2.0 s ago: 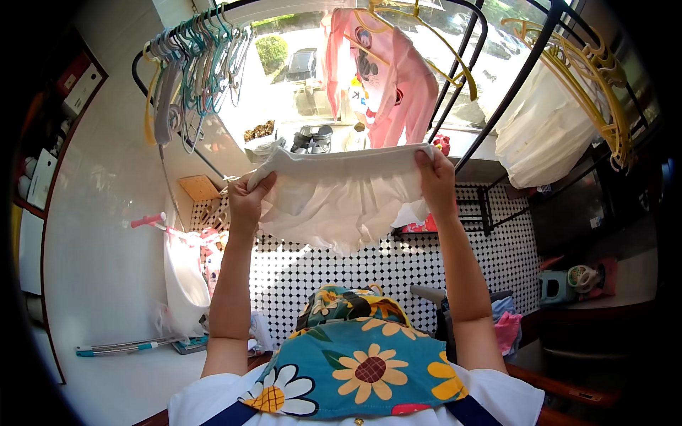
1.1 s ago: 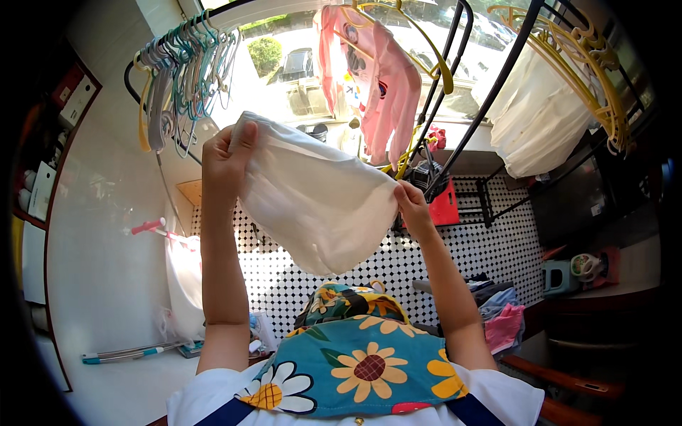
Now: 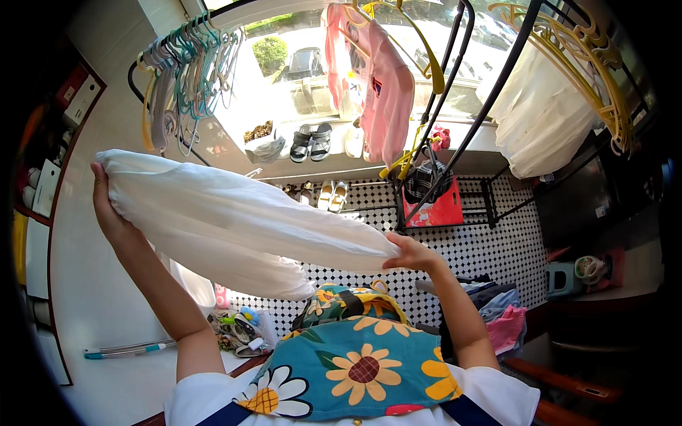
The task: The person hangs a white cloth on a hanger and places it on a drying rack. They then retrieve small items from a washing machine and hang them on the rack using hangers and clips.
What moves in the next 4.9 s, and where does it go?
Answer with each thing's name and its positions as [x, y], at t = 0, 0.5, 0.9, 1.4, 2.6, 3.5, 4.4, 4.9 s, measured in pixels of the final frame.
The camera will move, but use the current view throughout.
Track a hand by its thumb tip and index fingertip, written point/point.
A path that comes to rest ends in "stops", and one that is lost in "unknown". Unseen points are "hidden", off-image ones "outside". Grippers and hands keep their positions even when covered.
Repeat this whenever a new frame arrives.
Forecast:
white pants: [240, 222] [279, 222] [288, 209] [289, 214] [307, 227] [356, 216] [335, 259] [321, 259]
yellow plastic hanger: [410, 40] [410, 40] [410, 40] [410, 40] [410, 40] [410, 40] [410, 33] [434, 27]
left hand: [93, 164]/[121, 159] [179, 187]/[193, 187] [177, 184]/[192, 186] [165, 181]/[172, 185] [290, 175]/[305, 187] [322, 191]/[323, 181] [317, 236]/[305, 219] [297, 230]/[302, 221]
right hand: [385, 267]/[380, 246] [350, 234]/[351, 211] [379, 193]/[386, 195] [445, 163]/[449, 173] [344, 201]/[340, 166] [375, 194]/[391, 176] [427, 50]/[441, 37] [470, 50]/[474, 59]

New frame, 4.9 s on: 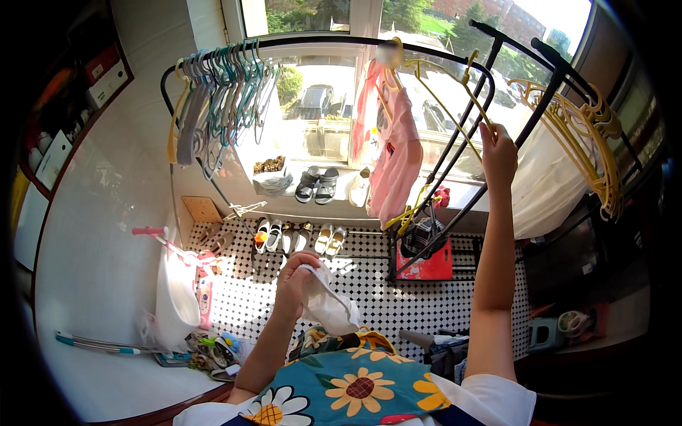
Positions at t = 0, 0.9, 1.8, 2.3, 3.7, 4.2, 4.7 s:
white pants: [328, 302] [332, 300] [317, 295] [306, 278] [269, 290] [297, 210] [297, 163]
yellow plastic hanger: [458, 101] [378, 249] [452, 99] [446, 109] stops
teal wire hanger: hidden hidden hidden hidden [320, 96] [313, 85] [283, 70]
gray thin hanger: hidden hidden hidden hidden [295, 96] [290, 84] [318, 64]
left hand: [309, 273]/[315, 265] [361, 261]/[345, 251] [306, 273]/[304, 257] [292, 258]/[288, 246] [261, 252]/[264, 240] [322, 118]/[316, 128] [293, 90]/[298, 99]
right hand: [486, 127]/[487, 134] [396, 273]/[399, 260] [442, 69]/[452, 72] [432, 77]/[445, 61] [320, 88]/[326, 71] [318, 89]/[320, 72] [332, 87]/[335, 71]

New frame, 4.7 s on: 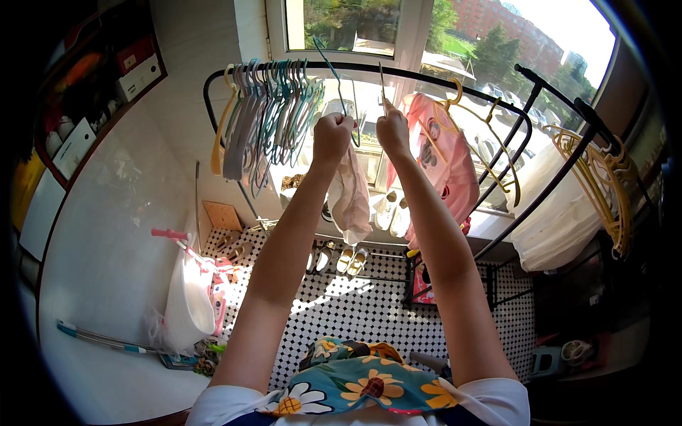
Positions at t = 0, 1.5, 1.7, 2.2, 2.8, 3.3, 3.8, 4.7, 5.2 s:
white pants: [350, 192] [367, 299] [371, 302] [380, 297] [381, 311] [370, 322] [381, 307] [418, 309] [415, 302]
teal wire hanger: [343, 96] [405, 314] [405, 313] [390, 300] [420, 311] [425, 310] [375, 289] [424, 278] [446, 280]
gray thin hanger: [384, 98] [403, 124] stops
left hand: [352, 119]/[355, 127] [351, 267]/[352, 259] [366, 270]/[368, 259] [385, 286]/[389, 271] [394, 301]/[383, 287] [390, 307]/[373, 288] [334, 282]/[319, 270] [373, 298]/[369, 262] [358, 276]/[350, 261]
right hand: [385, 118]/[388, 102] [421, 325]/[416, 319] [417, 321]/[411, 316] [392, 303]/[390, 298] [440, 321]/[404, 313] [387, 332]/[379, 318] [431, 328]/[436, 323] [468, 303]/[475, 298] [470, 301]/[475, 297]

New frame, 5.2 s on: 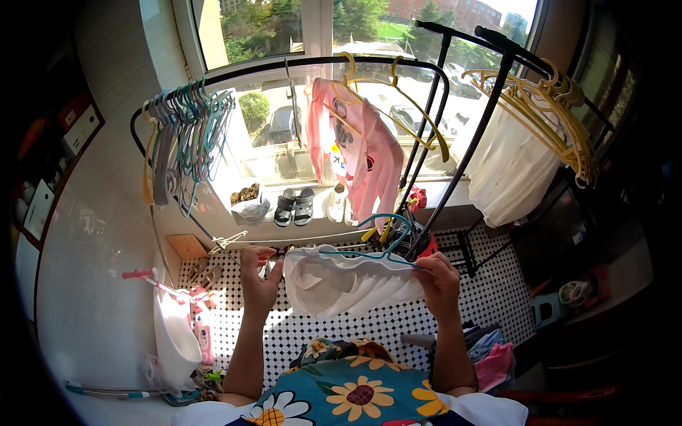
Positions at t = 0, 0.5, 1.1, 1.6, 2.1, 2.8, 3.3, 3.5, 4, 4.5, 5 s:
white pants: [350, 283] [356, 285] [359, 293] [370, 290] [380, 292] [374, 276] [374, 288] [360, 305] [357, 300] [320, 295] [279, 266]
teal wire hanger: [378, 253] [381, 258] [382, 260] [398, 264] [432, 251] [441, 228] [425, 244] [365, 272] [322, 287] [224, 264] [163, 238]
left hand: [289, 269]/[278, 255] [299, 276]/[293, 268] [305, 284]/[290, 286] [314, 296]/[310, 291] [308, 324]/[306, 319] [281, 330]/[284, 330] [280, 336]/[271, 322] [304, 278]/[292, 255] [336, 291]/[329, 287] [227, 263]/[224, 259] [160, 235]/[166, 235]
right hand: [412, 271]/[415, 264] [415, 276]/[419, 270] [416, 278]/[421, 271] [438, 280]/[444, 272] [469, 266]/[477, 258] [478, 253]/[485, 244] [460, 262]/[466, 253] [408, 278]/[410, 271] [392, 312]/[393, 266] [364, 326]/[364, 315] [373, 339]/[374, 329]

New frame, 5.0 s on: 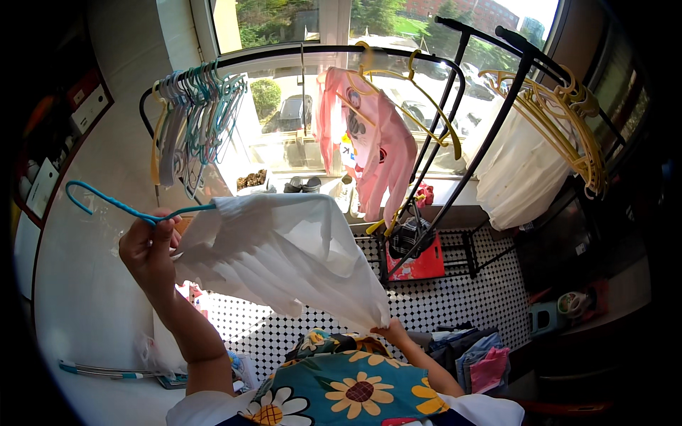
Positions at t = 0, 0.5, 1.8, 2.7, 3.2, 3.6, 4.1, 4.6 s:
white pants: [282, 253] [272, 259] [289, 259] [339, 291] [390, 282] [419, 275] [412, 212] [334, 131]
teal wire hanger: [165, 218] [159, 214] [155, 226] [316, 272] [392, 259] [408, 241] [390, 167] [324, 76]
gray thin hanger: [303, 96] [303, 96] [303, 96] [303, 96] [303, 96] [300, 92] [285, 92] [231, 100]
left hand: [163, 214]/[169, 215] [155, 211]/[161, 212] [153, 223]/[160, 224] [309, 283]/[303, 254] [327, 248]/[332, 239] [310, 104]/[278, 94] [268, 113]/[266, 116] [228, 122]/[222, 125]
right hand: [371, 333]/[373, 323] [385, 332]/[385, 324] [421, 297]/[416, 295] [368, 284]/[370, 271] [435, 305]/[431, 280] [443, 287]/[437, 267] [419, 217]/[416, 198] [343, 108]/[345, 96]

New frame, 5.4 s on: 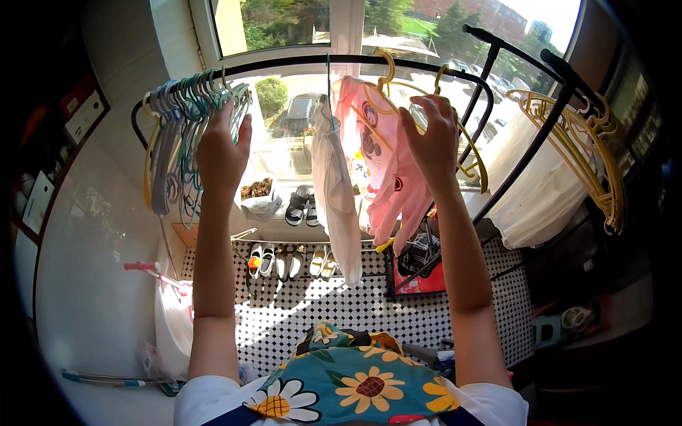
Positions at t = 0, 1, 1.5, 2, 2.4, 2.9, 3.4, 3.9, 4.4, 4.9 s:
white pants: [336, 192] [336, 192] [336, 192] [336, 192] [336, 192] [336, 192] [336, 192] [294, 151] [347, 178] [345, 171]
yellow plastic hanger: [453, 133] [502, 234] [429, 296] [327, 280] [314, 211] [258, 117] [233, 133] [253, 127] stops
pink shirt on hanger: [386, 160] [386, 160] [386, 160] [386, 160] [386, 160] [386, 160] [386, 160] [354, 161] [403, 166] [451, 170]
left hand: [250, 116]/[231, 98] [427, 200]/[423, 121] [392, 340]/[422, 277] [291, 175]/[288, 179] [220, 184]/[234, 163] [259, 214]/[257, 199] [298, 222]/[289, 201] [298, 166]/[289, 144] [334, 161]/[321, 135] [403, 137]/[384, 123]
right hand: [404, 113]/[417, 102] [572, 256]/[572, 236] [505, 294]/[503, 277] [422, 320]/[387, 272] [372, 303]/[341, 212] [235, 161]/[243, 123] [204, 170]/[219, 139] [337, 131]/[350, 112] [412, 135]/[408, 118] [456, 147]/[458, 113]

